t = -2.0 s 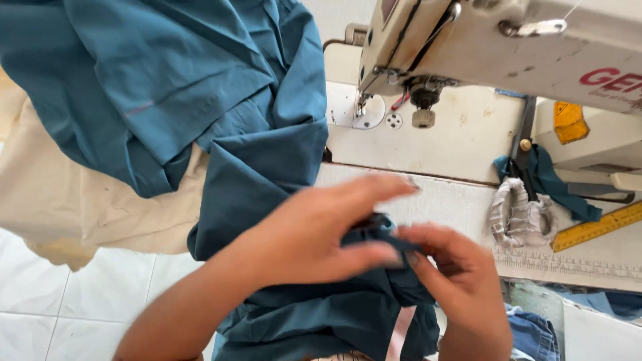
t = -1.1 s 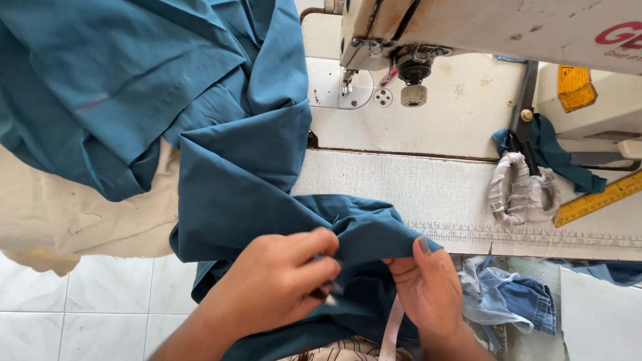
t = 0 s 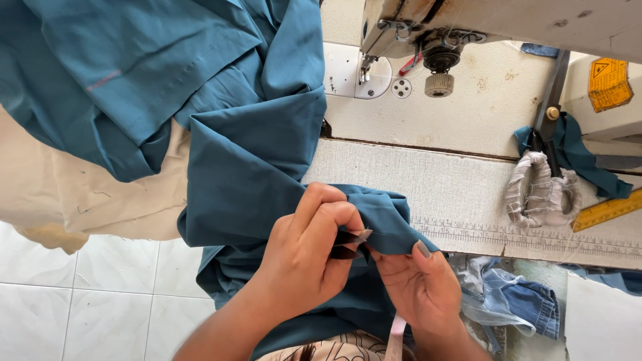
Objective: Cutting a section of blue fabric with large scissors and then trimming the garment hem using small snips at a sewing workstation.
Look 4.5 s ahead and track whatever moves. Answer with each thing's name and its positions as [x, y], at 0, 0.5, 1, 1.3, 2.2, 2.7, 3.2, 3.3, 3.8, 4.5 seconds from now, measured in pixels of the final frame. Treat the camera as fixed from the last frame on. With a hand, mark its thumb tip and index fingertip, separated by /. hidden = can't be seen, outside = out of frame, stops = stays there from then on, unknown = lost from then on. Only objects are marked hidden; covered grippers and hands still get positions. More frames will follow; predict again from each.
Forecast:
teal blue trousers: [233, 128] [232, 127] [235, 126] [227, 133] [223, 129] [223, 125] [227, 129] [227, 129] [228, 126] [164, 55]
small black thread snips: [346, 244] hidden hidden hidden [321, 221] [330, 218] [337, 215] [330, 213] [322, 214] [312, 199]
left hand: [339, 232]/[352, 225] [288, 190]/[298, 189] [302, 210]/[322, 195] [373, 262]/[353, 237] [328, 237]/[344, 208] [333, 125]/[312, 125] [373, 210]/[368, 214] [373, 207]/[361, 218] [366, 224]/[363, 223] [356, 200]/[356, 194]
right hand: [420, 243]/[381, 222] [437, 231]/[403, 192] [409, 195]/[392, 186] [435, 185]/[436, 169] [495, 227]/[492, 215] [419, 218]/[396, 231] [387, 235]/[402, 202] [383, 237]/[411, 216] [373, 231]/[378, 223] [389, 195]/[385, 194]

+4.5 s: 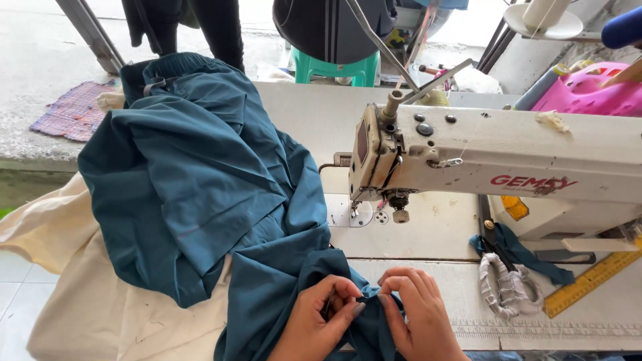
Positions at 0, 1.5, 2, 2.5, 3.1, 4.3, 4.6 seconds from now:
teal blue trousers: [231, 216] [240, 222] [234, 220] [233, 217] [226, 221] [241, 225] [237, 225]

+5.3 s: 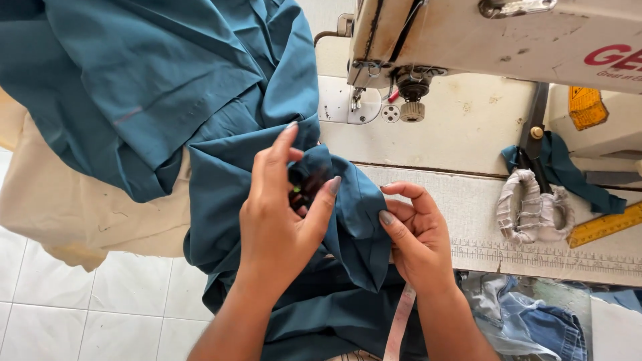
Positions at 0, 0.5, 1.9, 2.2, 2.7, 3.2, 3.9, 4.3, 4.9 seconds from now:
small black thread snips: [304, 189] [342, 217] [349, 236] [351, 240] [342, 244] [349, 249] [337, 248] stops
left hand: [330, 182]/[298, 132] [340, 223]/[338, 222] [356, 240]/[350, 237] [355, 246]/[352, 241] [348, 247]/[342, 247] [352, 256]/[346, 250] [345, 253]/[338, 247] [340, 250]/[331, 246] [341, 253]/[331, 238]
right hand: [386, 215]/[386, 193] [386, 209]/[391, 162] [382, 240]/[379, 232] [376, 247]/[372, 243] [379, 257]/[373, 249] [373, 255]/[370, 248] [368, 263]/[361, 256] [368, 263]/[361, 252] [357, 261]/[355, 258]

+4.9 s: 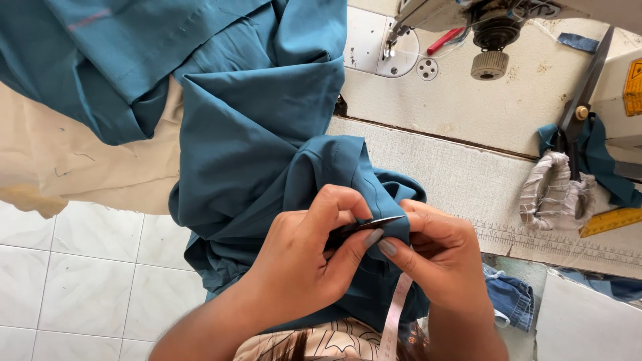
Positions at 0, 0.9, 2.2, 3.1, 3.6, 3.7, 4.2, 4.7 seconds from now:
small black thread snips: [363, 227] [355, 230] [347, 227] [353, 232] [346, 224] [330, 215] [321, 209] [301, 218]
left hand: [368, 234]/[359, 217] [359, 235]/[348, 210] [356, 232]/[341, 198] [359, 236]/[342, 206] [358, 235]/[352, 201] [349, 234]/[344, 211] [381, 216]/[328, 218] [353, 205]/[312, 200]
right hand: [381, 242]/[377, 238] [381, 238]/[384, 228] [382, 234]/[381, 226] [373, 247]/[377, 241] [398, 231]/[388, 224] [412, 222]/[397, 219] [380, 228]/[382, 210] [390, 302]/[356, 274]

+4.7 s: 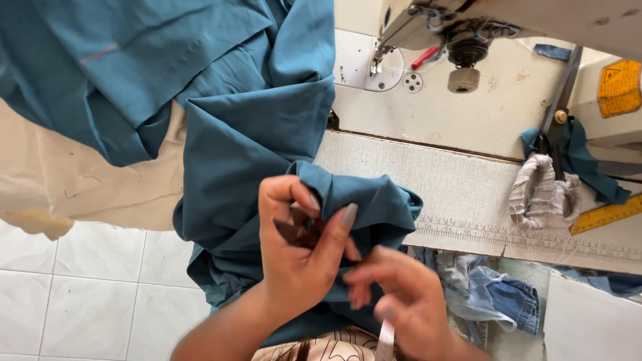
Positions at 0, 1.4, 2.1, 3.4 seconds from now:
small black thread snips: [299, 227] [298, 198] [368, 266] [289, 247]
left hand: [347, 212]/[308, 209] [338, 203]/[317, 182] [357, 242]/[383, 234] [327, 251]/[327, 218]
right hand: [387, 303]/[354, 279] [433, 226]/[426, 208] [424, 224]/[407, 211] [416, 215]/[423, 187]

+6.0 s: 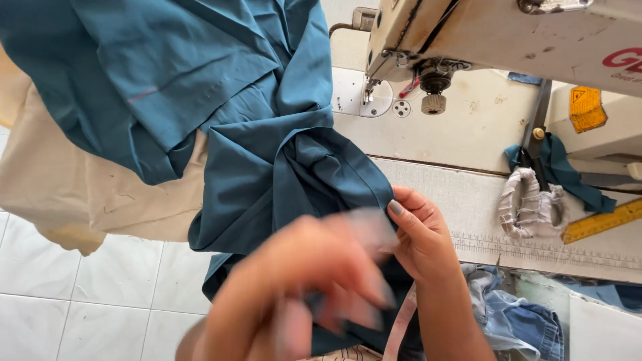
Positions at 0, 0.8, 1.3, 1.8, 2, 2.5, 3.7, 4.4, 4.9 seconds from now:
teal blue trousers: [246, 138] [247, 132] [245, 133] [245, 133] [244, 135] [245, 136] [247, 138] [229, 109] [238, 132]
small black thread snips: hidden [351, 227] [345, 226] [340, 228] [339, 228] [333, 234] [336, 243] [342, 239] [328, 238]
right hand: [392, 207]/[379, 192] [390, 217]/[376, 194] [375, 231]/[370, 201] [367, 234]/[363, 226] [367, 236]/[362, 229] [371, 244]/[364, 237] [365, 253]/[358, 249] [359, 250]/[362, 254] [362, 254]/[354, 244]

